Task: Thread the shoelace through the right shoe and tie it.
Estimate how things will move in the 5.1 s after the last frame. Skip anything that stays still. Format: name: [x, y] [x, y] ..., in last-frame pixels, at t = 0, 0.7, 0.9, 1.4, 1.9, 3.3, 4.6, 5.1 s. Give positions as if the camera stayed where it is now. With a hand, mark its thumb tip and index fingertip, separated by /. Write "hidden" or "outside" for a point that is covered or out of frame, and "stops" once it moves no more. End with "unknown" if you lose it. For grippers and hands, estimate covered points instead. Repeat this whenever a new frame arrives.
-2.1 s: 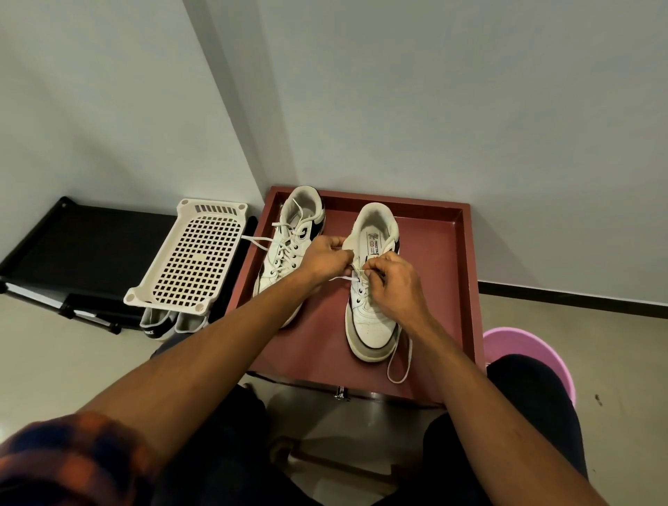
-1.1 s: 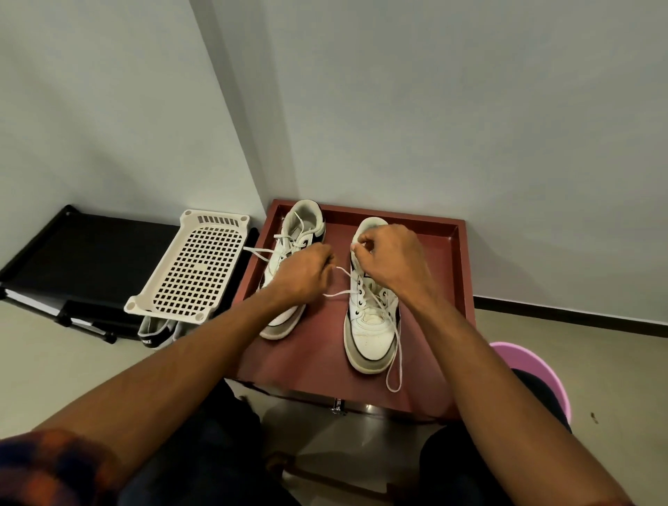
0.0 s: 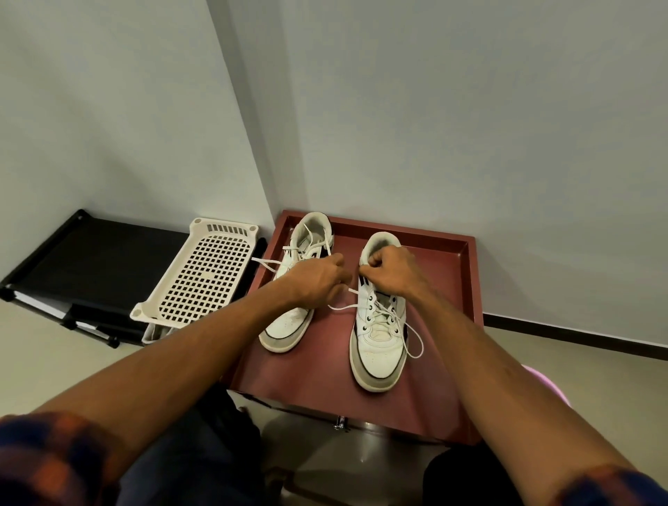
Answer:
white shoelace: [376, 306] [364, 295] [367, 291] [357, 288] [357, 300] [316, 295] [356, 302] [368, 309]
left hand: [344, 285]/[340, 283] [357, 290]/[356, 276] [358, 284]/[350, 284] [339, 256]/[338, 251] [326, 282]/[323, 308] [325, 293]/[327, 317] [353, 306]/[353, 327] [355, 284]/[363, 282]
right hand: [363, 268]/[379, 278] [365, 268]/[376, 278] [366, 268]/[377, 278] [365, 269]/[378, 279] [364, 269]/[379, 280] [300, 235]/[288, 251] [347, 310]/[326, 335] [400, 283]/[407, 303]

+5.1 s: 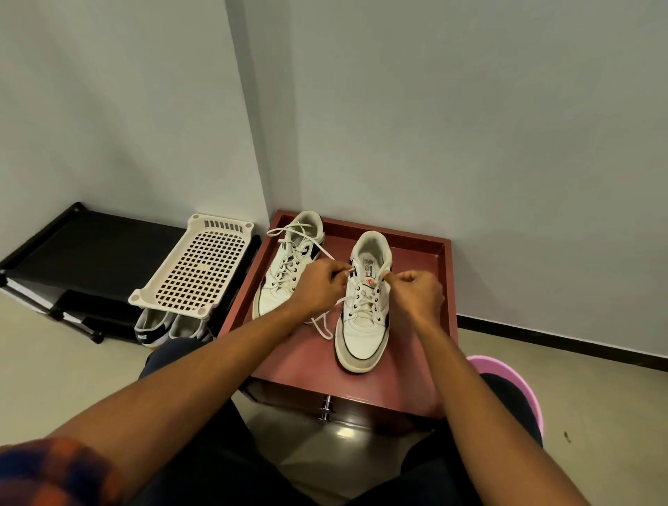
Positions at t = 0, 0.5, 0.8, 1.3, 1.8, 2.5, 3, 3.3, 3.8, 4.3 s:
white shoelace: [355, 294] [370, 299] [373, 299] [376, 299] [371, 303] [385, 289] [375, 289] [378, 290] [373, 295] [372, 295]
left hand: [344, 271]/[351, 270] [371, 285]/[372, 288] [375, 286]/[375, 290] [373, 285]/[379, 288] [381, 278]/[377, 269] [383, 271]/[375, 263] stops
right hand: [384, 273]/[390, 290] [385, 280]/[392, 294] [386, 280]/[387, 292] [386, 282]/[386, 290] [382, 296]/[382, 293] [440, 245]/[441, 255] [384, 288]/[386, 290] [434, 269]/[427, 268] [383, 285]/[385, 309] [377, 291]/[380, 297]

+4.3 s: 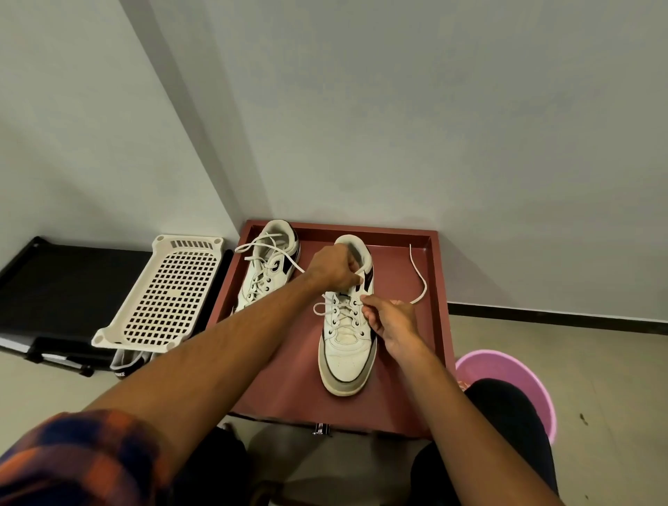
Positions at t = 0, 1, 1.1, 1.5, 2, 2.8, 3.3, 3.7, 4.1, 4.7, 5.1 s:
white shoelace: [354, 306] [358, 302] [358, 302] [361, 300] [375, 291] [362, 309] [361, 316] [359, 315] [359, 315] [351, 309] [348, 306]
left hand: [359, 279]/[355, 276] [356, 279]/[355, 278] [357, 279]/[355, 276] [361, 280]/[357, 278] [341, 265]/[344, 268] [362, 310]/[363, 323] [358, 293]/[366, 303] [359, 321]/[365, 325] [363, 329]/[366, 334] [316, 279]/[319, 282] [330, 273]/[328, 282]
right hand: [359, 301]/[363, 308] [372, 292]/[374, 297] [372, 288]/[374, 294] [382, 272]/[381, 277] [429, 194]/[423, 193] [345, 340]/[346, 361] [354, 365]/[354, 379] [365, 323]/[357, 320] [365, 308]/[356, 309] [358, 304]/[355, 302] [356, 281]/[353, 285]

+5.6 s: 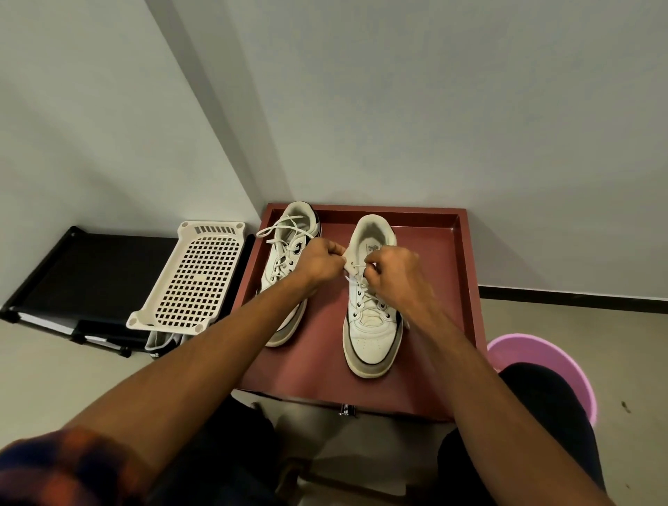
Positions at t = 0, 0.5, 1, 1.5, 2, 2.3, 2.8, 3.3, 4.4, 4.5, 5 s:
white shoelace: [364, 292] [365, 294] [362, 296] [368, 291] [366, 293] [368, 291] [368, 288] [368, 288] [366, 279] [349, 266] [351, 267]
left hand: [336, 265]/[348, 266] [338, 263]/[350, 264] [341, 262]/[351, 263] [343, 261]/[352, 262] [344, 260]/[351, 261] [345, 259]/[350, 266] [343, 260]/[350, 263] [343, 266]/[347, 270] [326, 255]/[326, 258] [291, 224]/[294, 225] [338, 250]/[338, 242]
right hand: [371, 261]/[369, 265] [361, 274]/[354, 271] [350, 268]/[354, 280] [369, 265]/[365, 270] [360, 268]/[360, 275] [364, 263]/[366, 268] [362, 262]/[361, 267] [358, 257]/[369, 269] [349, 249]/[361, 251] stops

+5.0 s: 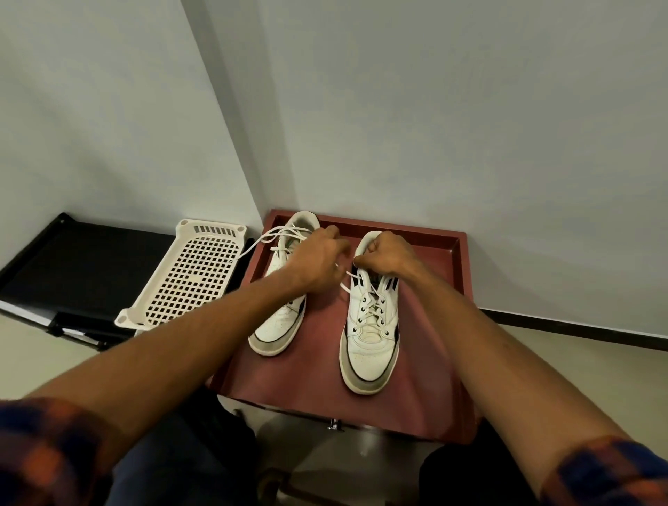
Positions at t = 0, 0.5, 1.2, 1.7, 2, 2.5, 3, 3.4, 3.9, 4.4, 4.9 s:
white shoelace: [354, 282] [348, 281] [316, 274] [336, 282] [331, 284] [311, 284] [291, 294] [316, 294] [360, 288] [374, 301] [376, 299]
left hand: [342, 264]/[343, 255] [334, 263]/[338, 267] [299, 254]/[304, 260] [308, 246]/[312, 261] [260, 239]/[264, 249] [219, 213]/[234, 225] [259, 283]/[270, 298] [310, 283]/[317, 292] [348, 263]/[356, 268] [373, 275]/[376, 281] [383, 277]/[389, 276]
right hand: [356, 263]/[362, 262] [354, 262]/[364, 267] [327, 280]/[322, 275] [327, 234]/[328, 240] [330, 208]/[330, 211] [297, 231]/[298, 243] [280, 227]/[278, 231] [310, 295]/[308, 298] [378, 267]/[386, 272] [396, 282]/[395, 285] [397, 283]/[399, 280]

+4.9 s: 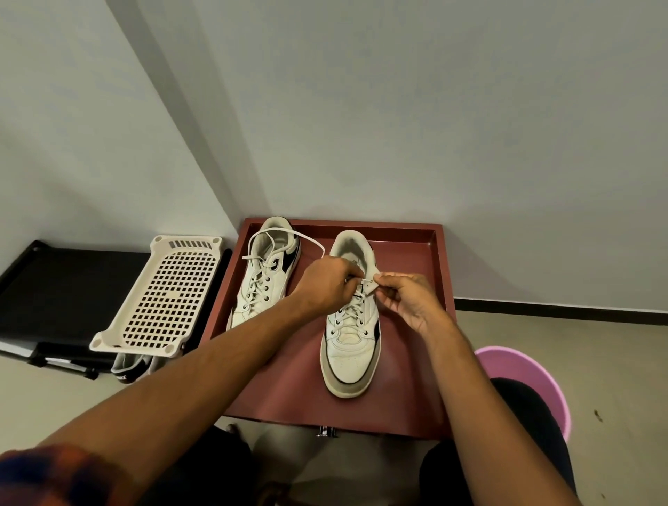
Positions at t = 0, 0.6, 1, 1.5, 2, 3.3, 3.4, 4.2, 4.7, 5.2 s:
white shoelace: [353, 300] [355, 303] [352, 302] [352, 300] [353, 300] [355, 297] [354, 296] [375, 287] [363, 287] [372, 287]
right hand: [373, 282]/[375, 279] [369, 280]/[372, 279] [374, 278]/[369, 281] [371, 285]/[371, 282] [372, 286]/[372, 288] [371, 274]/[373, 281] [369, 275]/[371, 281] [432, 228]/[440, 256] [378, 279]/[377, 284] [417, 260]/[416, 268]

